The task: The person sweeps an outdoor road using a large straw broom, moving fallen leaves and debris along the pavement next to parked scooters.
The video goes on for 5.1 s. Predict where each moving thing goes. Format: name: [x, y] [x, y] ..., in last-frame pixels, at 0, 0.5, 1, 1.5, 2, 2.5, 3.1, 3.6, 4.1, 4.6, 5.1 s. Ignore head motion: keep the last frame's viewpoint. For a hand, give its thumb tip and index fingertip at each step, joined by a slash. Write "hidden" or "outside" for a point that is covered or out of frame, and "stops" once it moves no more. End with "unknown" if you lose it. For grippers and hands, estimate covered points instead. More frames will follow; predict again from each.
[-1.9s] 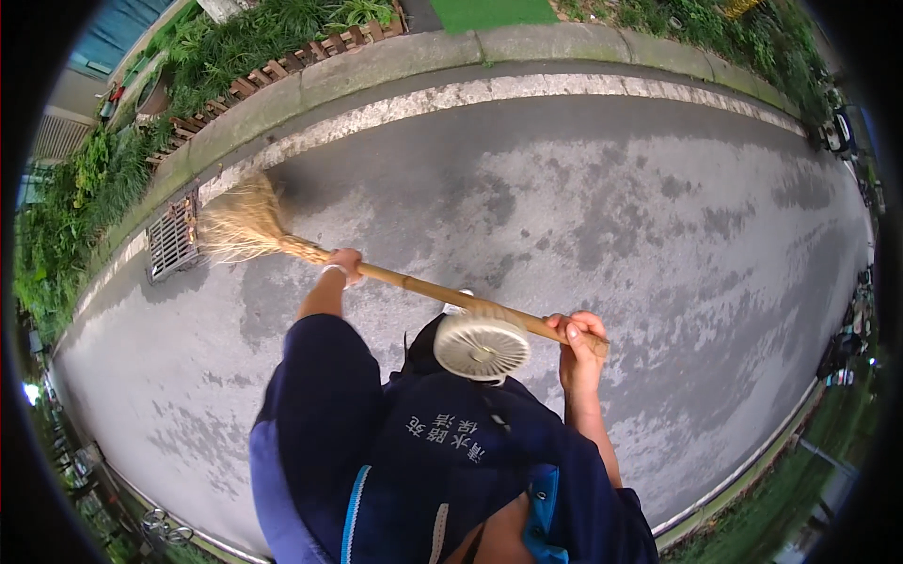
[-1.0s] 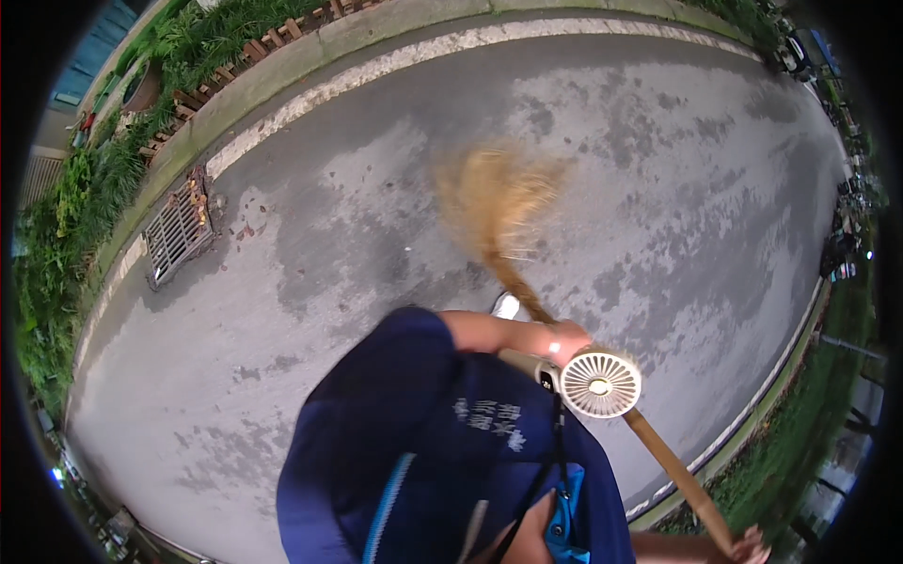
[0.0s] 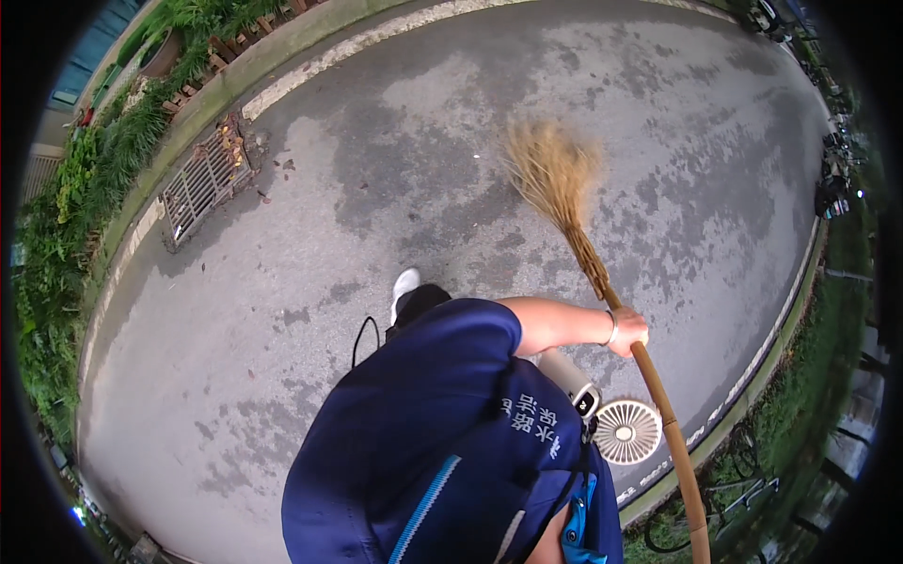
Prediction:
straw broom with bamboo handle: [610, 293] [300, 330] [259, 200] [217, 161] [245, 50] [153, 153] [149, 172] [157, 132] [161, 115] [117, 233] [112, 296]
pile of fallen leaves: [226, 140] [226, 140] [226, 140] [148, 147] [95, 155] [72, 154] [69, 190] [149, 273] stops
left hand: [628, 355]/[630, 350] [319, 322]/[319, 317] [342, 229]/[344, 224] [245, 182]/[245, 178] [300, 70]/[299, 68] [178, 169]/[176, 169] [181, 188]/[180, 188] [188, 155]/[183, 150] [198, 126]/[198, 120] [137, 248]/[135, 243] [141, 315]/[142, 311]
right hand: outside [488, 446]/[490, 448] outside [330, 101]/[340, 103] [146, 30]/[144, 41] [191, 68]/[196, 67] [157, 113]/[162, 113] [38, 344]/[48, 366] [93, 110]/[94, 114] [77, 307]/[83, 318] [74, 375]/[76, 380]

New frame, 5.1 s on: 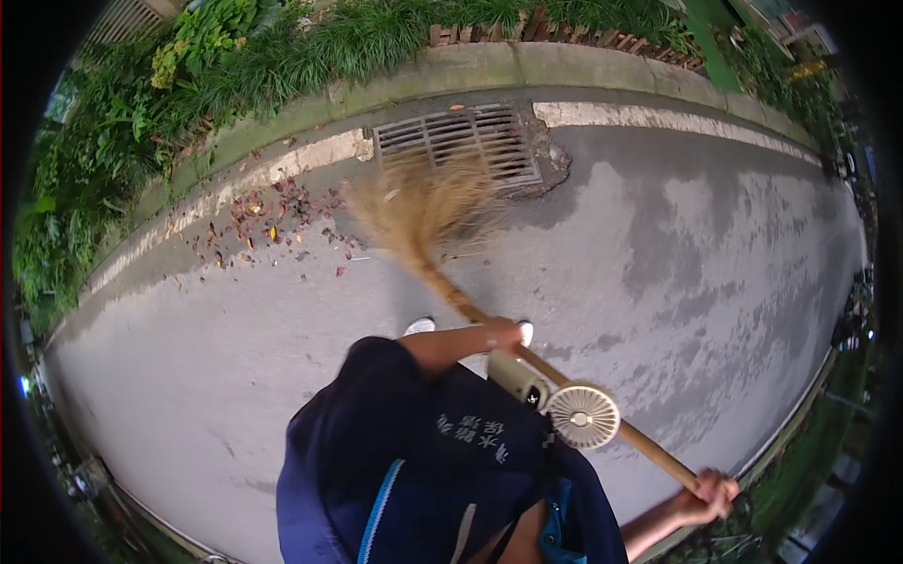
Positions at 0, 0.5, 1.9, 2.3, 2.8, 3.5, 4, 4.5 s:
straw broom with bamboo handle: [473, 313] [421, 376] [318, 506] outside [275, 543] outside [288, 555] [158, 434]
left hand: [521, 355]/[513, 348] [472, 421]/[468, 409] [342, 518]/[342, 513] [340, 528]/[345, 524] [232, 504]/[234, 505] [404, 558]/[406, 562] [306, 523]/[304, 524] [185, 394]/[182, 393]
right hand: [722, 488]/[717, 493] outside outside outside unknown

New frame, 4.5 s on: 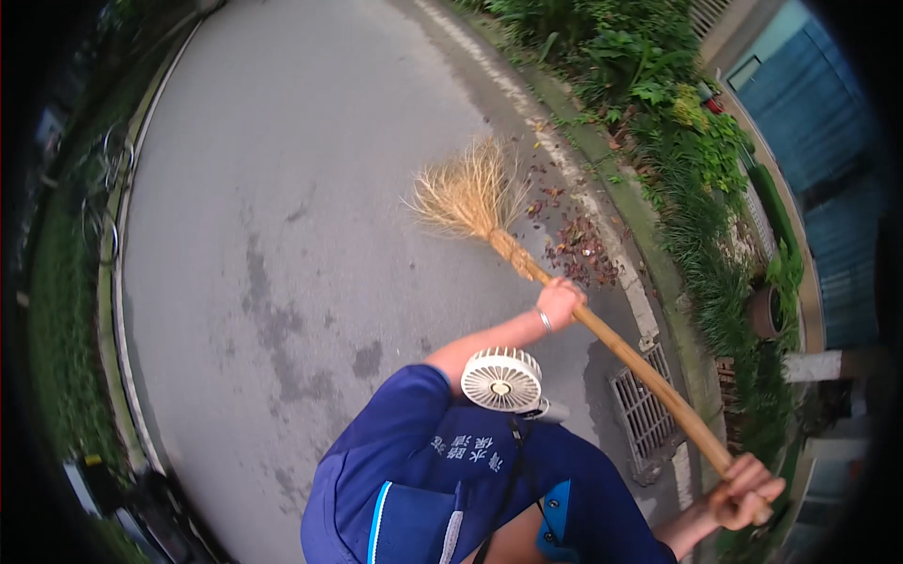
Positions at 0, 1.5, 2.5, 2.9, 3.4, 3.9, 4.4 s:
straw broom with bamboo handle: [586, 316] [389, 19] outside outside outside outside outside
left hand: [576, 317]/[576, 309] [386, 55]/[383, 55] outside outside outside outside [405, 2]/[409, 1]
right hand: [752, 491]/[753, 492] outside outside outside outside outside outside

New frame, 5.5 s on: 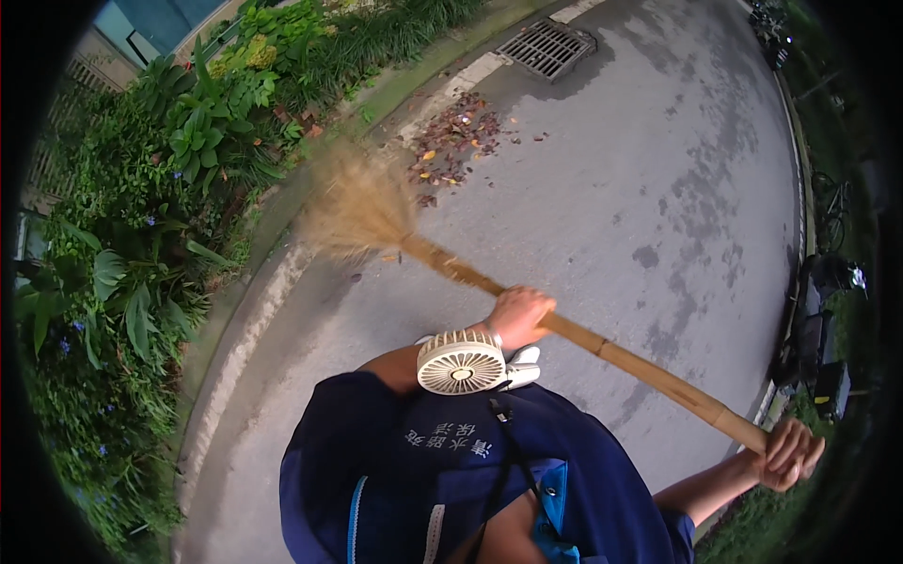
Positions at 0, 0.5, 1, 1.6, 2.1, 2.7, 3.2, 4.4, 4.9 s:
straw broom with bamboo handle: [490, 285] [602, 260] [681, 102] [699, 75] [678, 34] [688, 68] [692, 167] [626, 179] [705, 184]
pile of fallen leaves: [453, 141] [453, 141] [601, 45] [475, 110] [475, 110] [576, 31] [572, 50] hidden hidden
left hand: [545, 325]/[542, 313] [558, 282]/[549, 281] [654, 125]/[653, 124] [670, 100]/[665, 98] [662, 53]/[660, 53] [669, 91]/[663, 88] [724, 215]/[720, 210] [582, 187]/[579, 186] [615, 124]/[615, 121]
right hand: [796, 456]/[801, 459] [761, 218]/[760, 220] [810, 124]/[813, 129] [776, 47]/[775, 46] [768, 18]/[769, 17] [788, 83]/[789, 85] [865, 311]/[863, 310] [768, 310]/[769, 317] [819, 281]/[818, 286]

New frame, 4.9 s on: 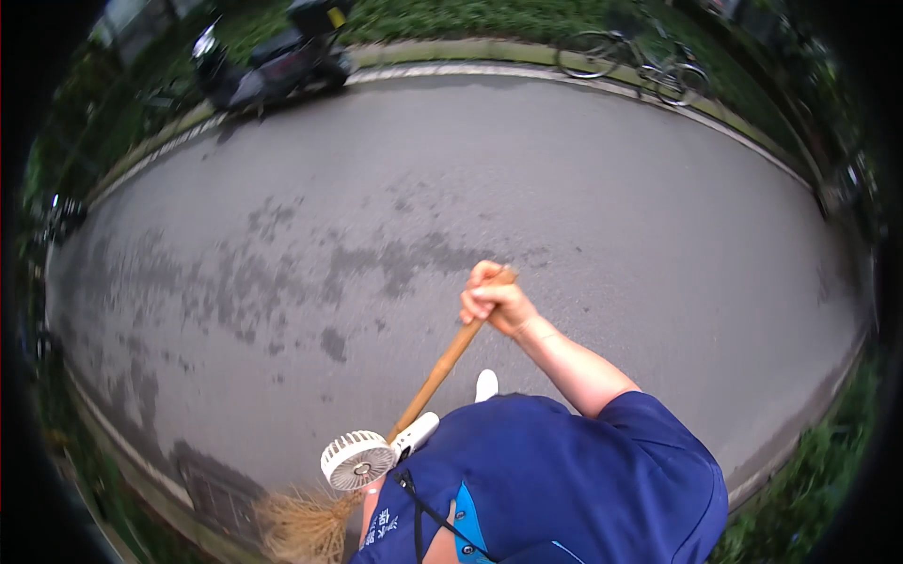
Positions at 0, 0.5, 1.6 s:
straw broom with bamboo handle: [420, 399] [426, 206] [663, 76]
left hand: [381, 453]/[377, 454] [382, 252]/[380, 248] [631, 103]/[625, 100]
right hand: [479, 293]/[479, 287] [535, 124]/[535, 123] [734, 80]/[735, 83]

